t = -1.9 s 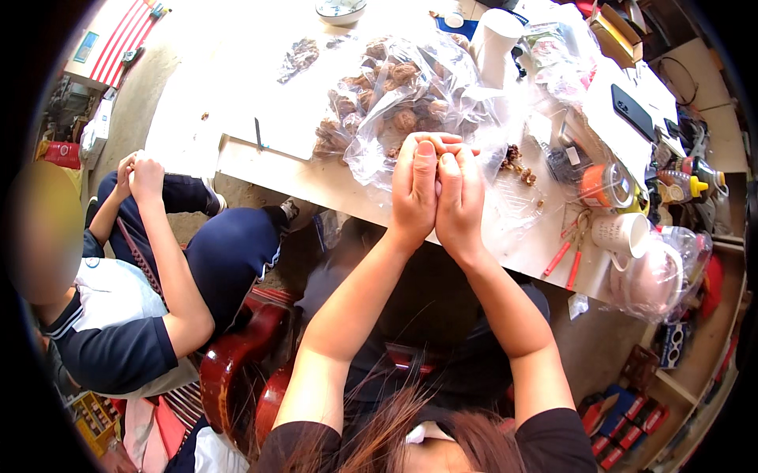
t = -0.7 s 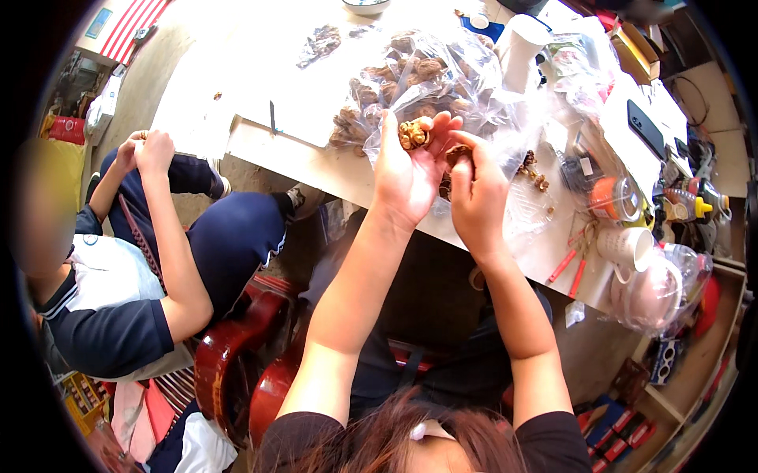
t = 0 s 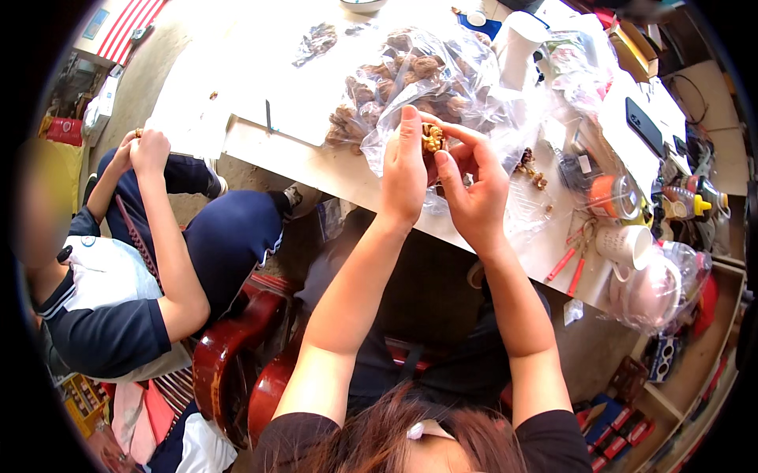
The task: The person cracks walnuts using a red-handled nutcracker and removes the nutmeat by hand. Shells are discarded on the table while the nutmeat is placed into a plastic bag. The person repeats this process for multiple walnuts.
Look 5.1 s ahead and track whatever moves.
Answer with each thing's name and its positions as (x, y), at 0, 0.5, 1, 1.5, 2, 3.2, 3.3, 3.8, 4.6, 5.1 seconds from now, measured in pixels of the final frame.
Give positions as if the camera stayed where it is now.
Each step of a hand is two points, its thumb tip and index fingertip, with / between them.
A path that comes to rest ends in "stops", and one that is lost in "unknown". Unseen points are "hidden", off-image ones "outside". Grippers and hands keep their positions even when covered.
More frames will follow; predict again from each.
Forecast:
cracked walnut with golden kernel: (431, 138) (439, 144) (438, 159) (441, 163) (426, 132) (467, 131) (475, 136) (477, 142) (472, 134) (467, 135)
left hand: (405, 109)/(439, 129) (428, 117)/(440, 145) (428, 136)/(437, 155) (423, 133)/(438, 151) (410, 120)/(445, 121) (462, 150)/(463, 109) (468, 156)/(473, 116) (466, 155)/(472, 124) (467, 146)/(471, 118) (458, 140)/(464, 118)
right hand: (437, 158)/(445, 130) (437, 158)/(452, 130) (441, 165)/(447, 140) (455, 159)/(451, 141) (464, 141)/(466, 116) (518, 145)/(517, 129) (493, 145)/(499, 117) (479, 148)/(483, 130) (472, 149)/(481, 120) (469, 147)/(471, 118)

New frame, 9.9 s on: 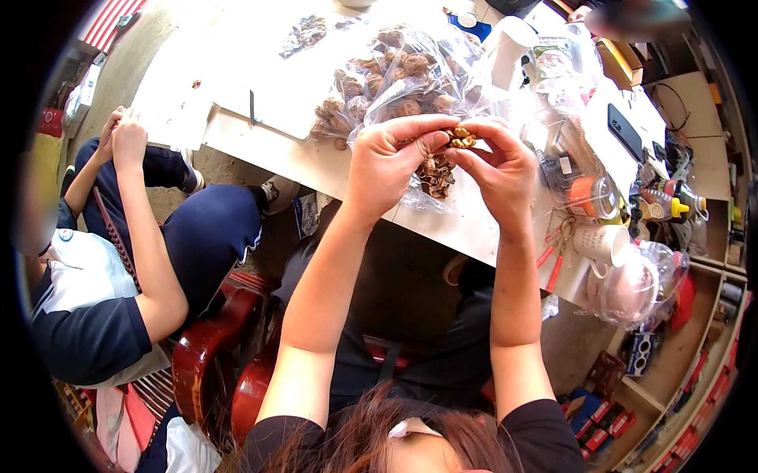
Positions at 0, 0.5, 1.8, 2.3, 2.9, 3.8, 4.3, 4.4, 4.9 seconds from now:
cracked walnut with golden kernel: (461, 137) (456, 133) (468, 154) (468, 160) (467, 160) (496, 152) (475, 133) (469, 130) (464, 133)
left hand: (442, 137)/(452, 121) (437, 131)/(444, 116) (465, 160)/(462, 148) (456, 158)/(450, 152) (440, 141)/(449, 148) (451, 138)/(448, 117) (465, 150)/(467, 119) (461, 149)/(464, 116) (458, 151)/(459, 119)
right hand: (452, 153)/(459, 127) (447, 148)/(456, 123) (485, 133)/(470, 151) (481, 144)/(463, 156) (484, 138)/(460, 145) (509, 125)/(490, 137) (512, 124)/(481, 104) (490, 133)/(481, 103) (474, 141)/(471, 118)

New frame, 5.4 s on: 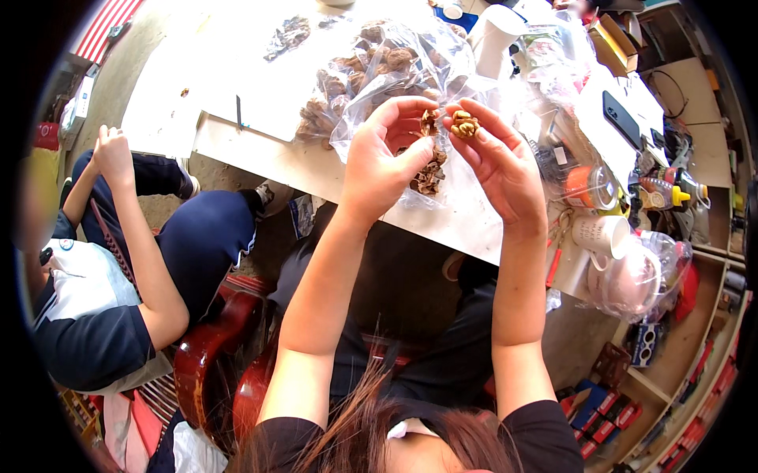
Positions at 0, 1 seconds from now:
cracked walnut with golden kernel: (464, 124) (516, 169)
left hand: (432, 140)/(433, 108) (395, 125)/(401, 118)
right hand: (483, 128)/(464, 104) (522, 173)/(520, 160)

